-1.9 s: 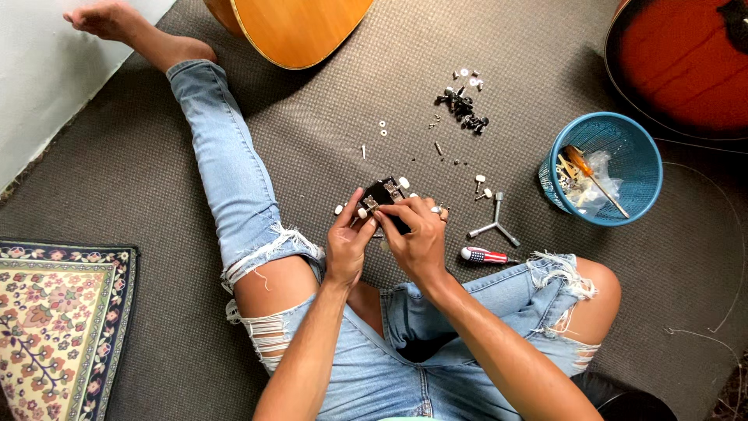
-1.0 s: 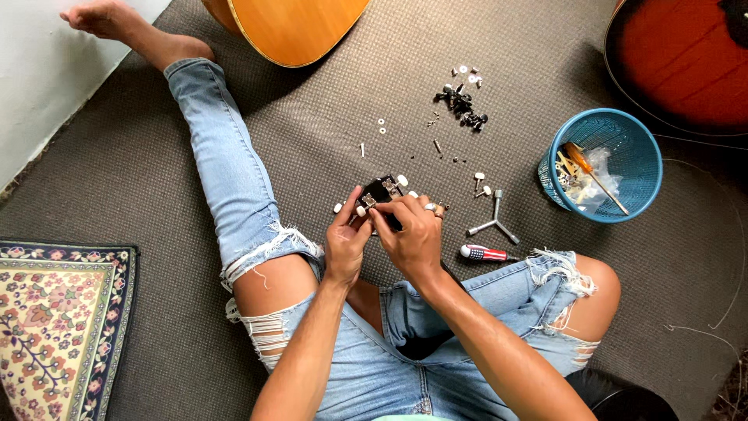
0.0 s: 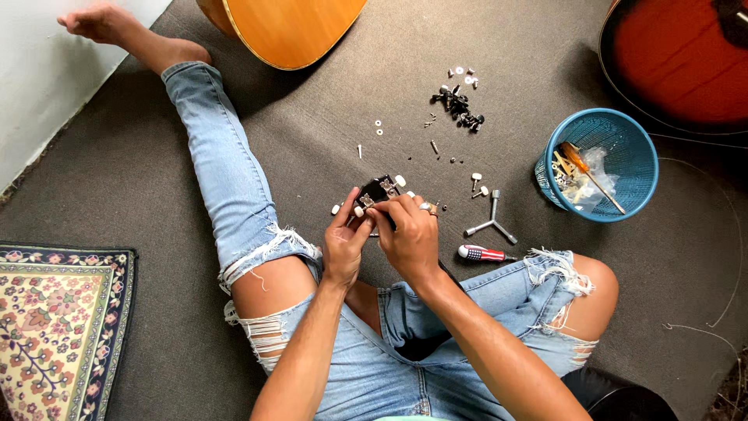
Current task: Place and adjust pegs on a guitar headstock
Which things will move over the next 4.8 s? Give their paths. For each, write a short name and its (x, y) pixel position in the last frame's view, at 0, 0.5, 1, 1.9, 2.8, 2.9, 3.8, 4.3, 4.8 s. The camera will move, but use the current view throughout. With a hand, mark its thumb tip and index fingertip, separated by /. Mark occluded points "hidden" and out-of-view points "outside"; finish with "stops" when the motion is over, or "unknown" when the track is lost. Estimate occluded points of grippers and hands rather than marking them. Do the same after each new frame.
right hand: (372, 208)/(375, 209) (380, 208)/(381, 203) (389, 217)/(387, 210) (373, 211)/(378, 207) stops

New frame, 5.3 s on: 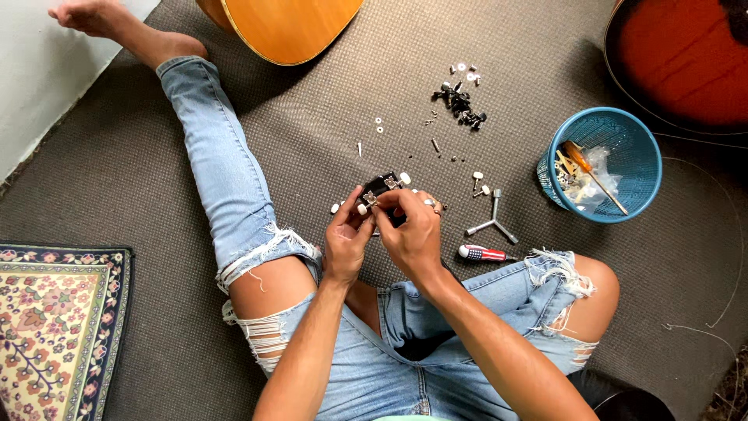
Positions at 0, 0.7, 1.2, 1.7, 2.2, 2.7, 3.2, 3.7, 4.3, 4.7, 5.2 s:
black acoustic guitar: (383, 189) (385, 192) (388, 205) (393, 211) (392, 212) (395, 211) (393, 211) (391, 212) (394, 212) stops
tuning peg with white knob: (362, 209) (363, 209) (363, 209) (363, 209) (359, 210) (362, 209) (361, 209) (358, 211) (358, 208) (365, 215) (348, 223)
left hand: (378, 220)/(358, 188) (377, 219)/(358, 188) (377, 219)/(359, 188) (376, 218)/(358, 188) (374, 220)/(355, 189) (382, 217)/(361, 184) (370, 215)/(368, 199) (369, 215)/(368, 204) (364, 218)/(365, 212) (378, 212)/(369, 216) (358, 219)/(366, 224)
right hand: (376, 210)/(379, 205) (379, 209)/(381, 199) (396, 197)/(391, 188) (415, 192)/(419, 179) (449, 204)/(448, 190) (407, 238)/(426, 203) (406, 230)/(415, 204) (405, 229)/(414, 205) (408, 230)/(418, 206) stops

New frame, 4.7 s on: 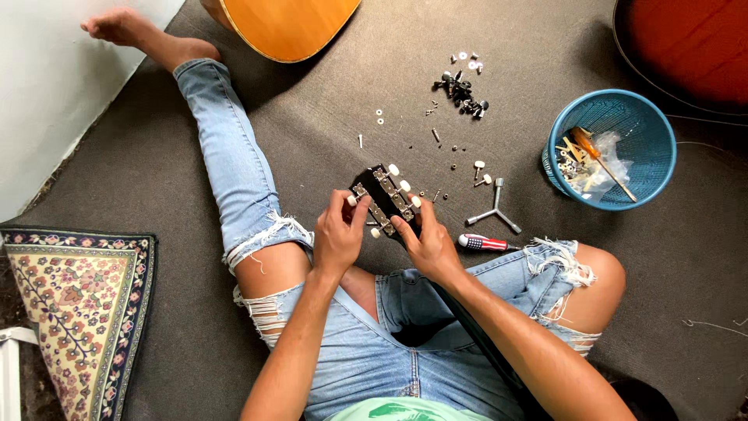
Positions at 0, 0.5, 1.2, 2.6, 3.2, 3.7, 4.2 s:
tuning peg with white knob: (352, 201) (337, 210) hidden (341, 206) (352, 201) stops
left hand: (363, 198)/(357, 203) (345, 206)/(355, 211) (332, 209)/(336, 204) (346, 206)/(341, 198) (357, 203)/(351, 197) stops

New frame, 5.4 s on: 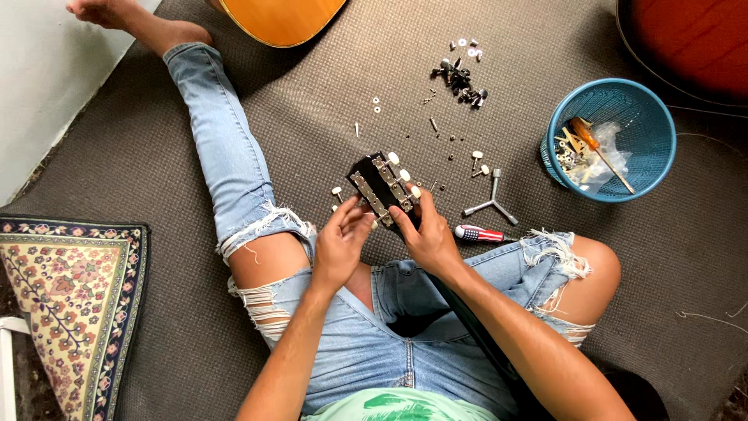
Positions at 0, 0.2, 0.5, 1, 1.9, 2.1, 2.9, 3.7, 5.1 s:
black acoustic guitar: (381, 189) (381, 189) (380, 189) (380, 188) (382, 190) (381, 192) (317, 211) (311, 189) (234, 155)
left hand: (370, 217)/(355, 199) (380, 222)/(360, 205) (376, 218)/(377, 229) (380, 217)/(376, 226) (373, 219)/(373, 231) (373, 229)/(373, 236) (275, 240)/(316, 162) (304, 163)/(308, 170) (213, 149)/(206, 146)
right hand: (392, 210)/(406, 186) (393, 209)/(406, 187) (391, 211)/(405, 189) (392, 210)/(406, 187) (454, 333)/(488, 323) (460, 335)/(493, 332) (450, 367)/(478, 349) (588, 390)/(581, 315) (508, 208)/(514, 245)

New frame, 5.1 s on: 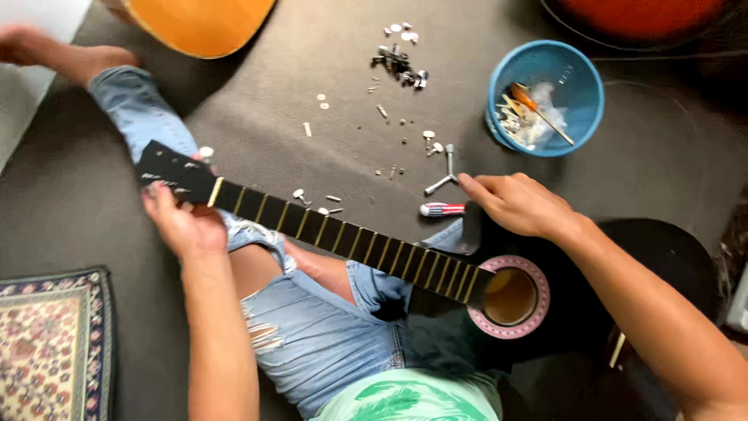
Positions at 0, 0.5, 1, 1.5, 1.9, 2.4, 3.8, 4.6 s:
black acoustic guitar: (180, 175) (226, 181) (168, 208) (72, 360) (162, 286) (200, 230) (189, 203) (195, 206)
left hand: (158, 173)/(149, 171) (179, 189)/(189, 172) (137, 211)/(150, 188) (28, 351)/(40, 304) (135, 292)/(147, 260) (177, 242)/(199, 215) (163, 215)/(156, 202) (163, 212)/(144, 216)
right hand: (463, 178)/(476, 212) (690, 230)/(719, 208) (700, 287)/(693, 317) outside/(739, 348) outside (742, 233)/(716, 260) (434, 149)/(430, 141) (375, 146)/(362, 131)

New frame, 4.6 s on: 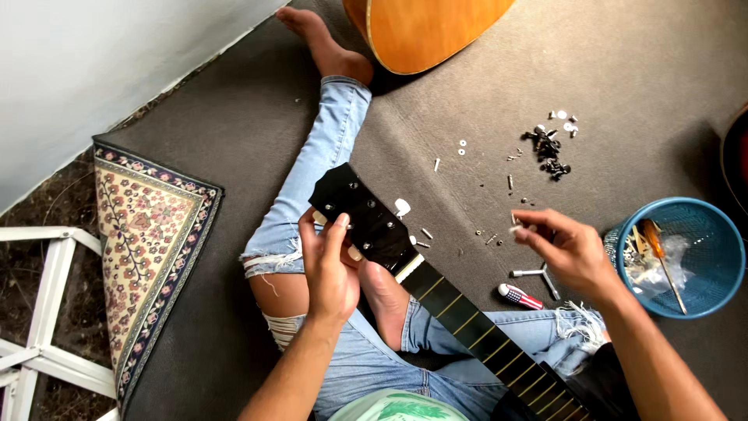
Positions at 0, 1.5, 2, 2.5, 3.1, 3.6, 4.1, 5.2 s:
black acoustic guitar: (362, 219) (341, 233) (346, 221) (345, 218) (353, 229) (389, 228) (397, 224) (369, 237)
left hand: (341, 214)/(323, 205) (324, 214)/(320, 206) (326, 196)/(316, 193) (331, 198)/(321, 191) (332, 214)/(333, 193) (374, 204)/(375, 189) (383, 198)/(382, 189) (336, 219)/(345, 195)
right hand: (516, 235)/(511, 216) (491, 322)/(420, 310) unknown

